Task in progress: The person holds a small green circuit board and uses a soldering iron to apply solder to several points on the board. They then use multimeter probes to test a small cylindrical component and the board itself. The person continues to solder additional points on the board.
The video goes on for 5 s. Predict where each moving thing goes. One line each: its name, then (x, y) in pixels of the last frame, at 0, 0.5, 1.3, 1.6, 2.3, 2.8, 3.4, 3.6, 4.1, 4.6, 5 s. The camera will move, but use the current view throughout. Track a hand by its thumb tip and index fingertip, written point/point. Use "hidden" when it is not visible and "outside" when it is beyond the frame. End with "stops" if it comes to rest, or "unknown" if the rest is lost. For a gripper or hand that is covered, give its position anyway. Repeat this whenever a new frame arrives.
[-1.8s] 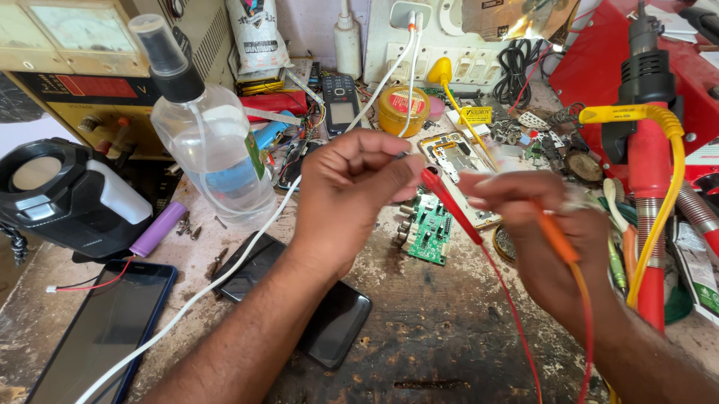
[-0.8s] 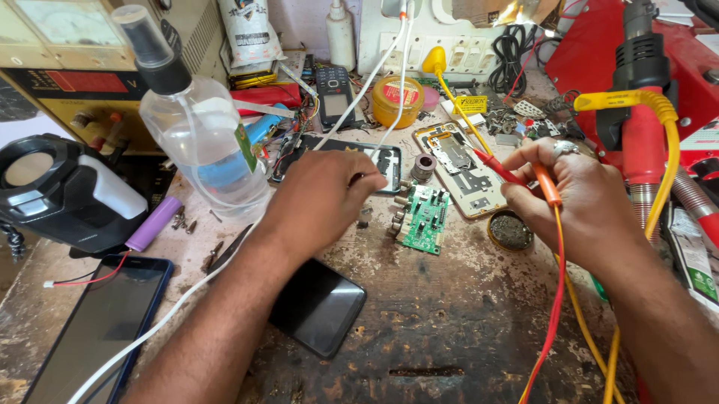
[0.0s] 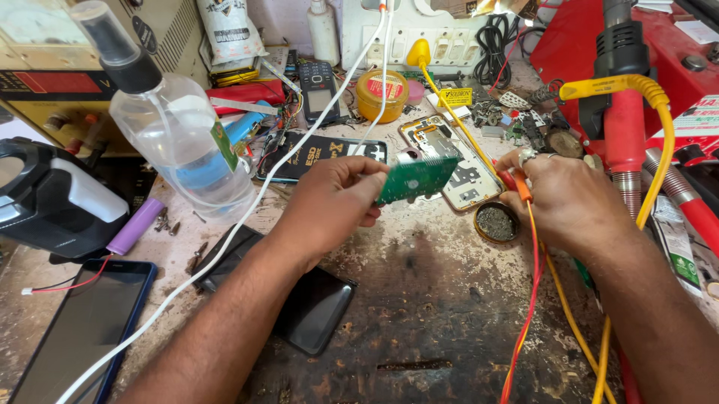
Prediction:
small green circuit board: (417, 180) (380, 125) (406, 205) (403, 210) (423, 218) stops
red multimeter probe: (507, 180) (514, 188) (514, 188) (510, 185) (417, 216) (382, 196) (384, 211) (385, 212) (378, 210) stops
orange multimeter probe: (521, 186) (536, 199) (541, 200) (535, 205) (486, 215) (541, 212) (492, 247) (494, 250) (494, 248) (495, 248) (501, 248)
left hand: (380, 182)/(388, 182) (350, 147)/(371, 153) (370, 212)/(387, 215) (358, 206)/(356, 209) (420, 204)/(431, 173) (413, 200)/(403, 184) (409, 220)/(404, 206) (411, 224)/(405, 209) (409, 220)/(400, 210) (409, 220)/(399, 211) (414, 213)/(401, 208)
right hand: (509, 200)/(510, 178) (415, 250)/(408, 229) (533, 211)/(537, 199) (529, 216)/(536, 197) (487, 200)/(471, 182) (518, 197)/(499, 202) (455, 245)/(465, 224) (456, 249)/(461, 225) (456, 247)/(456, 231) stops

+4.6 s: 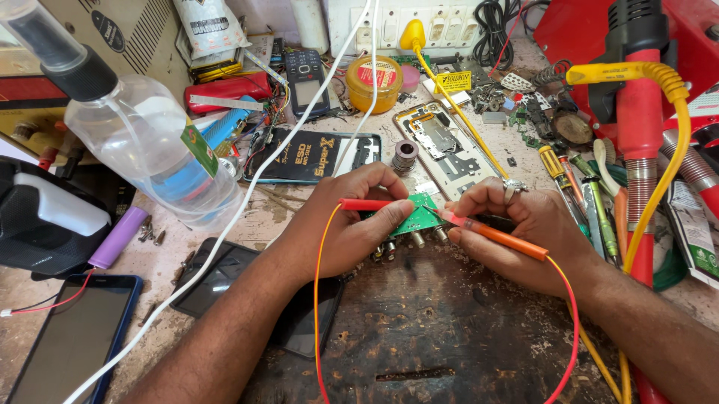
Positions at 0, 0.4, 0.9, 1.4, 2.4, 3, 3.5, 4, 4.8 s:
small green circuit board: (417, 215) (417, 215) (417, 215) (417, 215) (417, 215) (417, 215) (419, 212) (429, 162) (430, 190)
red multimeter probe: (368, 205) (370, 203) (369, 196) (367, 191) (368, 187) (440, 259) (544, 143) hidden hidden
orange multimeter probe: (500, 237) (505, 237) (515, 232) (513, 210) (524, 203) (524, 241) (567, 167) hidden hidden
left hand: (408, 211)/(397, 203) (412, 204)/(400, 199) (414, 202)/(402, 201) (414, 198)/(406, 200) (413, 189)/(404, 192) (450, 212)/(448, 169) (428, 251)/(412, 187) (421, 182)/(425, 166) (434, 186)/(429, 162)
right hand: (458, 237)/(459, 219) (462, 235)/(464, 221) (477, 234)/(474, 218) (475, 222)/(473, 205) (492, 212)/(481, 199) (463, 271)/(477, 234) (559, 175)/(554, 144) (486, 173)/(477, 144) (466, 184)/(460, 158)

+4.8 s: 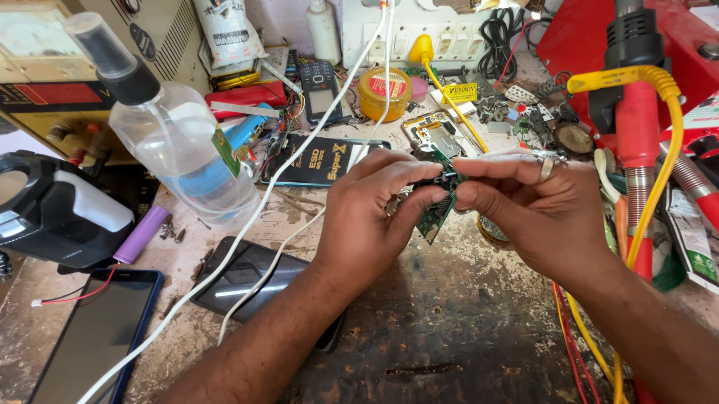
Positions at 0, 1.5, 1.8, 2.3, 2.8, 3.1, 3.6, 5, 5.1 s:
small green circuit board: (438, 196) (405, 195) (404, 198) (405, 200) (405, 203) (398, 199) (401, 196) (423, 192) (406, 187)
yellow soldering iron: (601, 79) (601, 79) (601, 79) (595, 80) (694, 179) (654, 188) (652, 181) (686, 131) (688, 118)
left hand: (440, 194)/(435, 171) (399, 169)/(399, 164) (395, 165)/(399, 169) (401, 172)/(405, 173) (403, 174)/(409, 177) (396, 166)/(400, 171) (399, 161)/(407, 163) (415, 166)/(414, 158) (404, 156)/(409, 154)
right hand: (470, 193)/(464, 168) (481, 167)/(484, 137) (551, 144)/(569, 131) (561, 97)/(591, 68) outside/(692, 181) (716, 166)/(694, 180) (716, 168)/(692, 177) outside/(698, 181) outside/(693, 179)

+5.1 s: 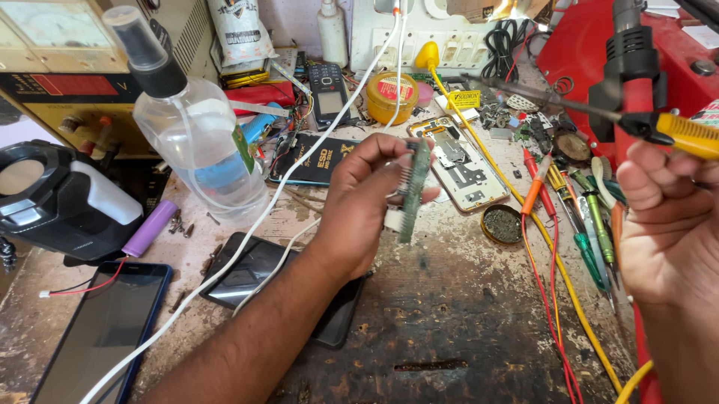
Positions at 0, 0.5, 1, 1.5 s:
yellow soldering iron: (681, 131) (649, 165) (622, 169) (612, 169)
left hand: (411, 159)/(415, 157) (401, 161)/(429, 148) (400, 160)/(430, 148) (398, 149)/(423, 142)
right hand: outside/(683, 190) (691, 178)/(634, 188) (670, 168)/(623, 189) (650, 163)/(632, 178)

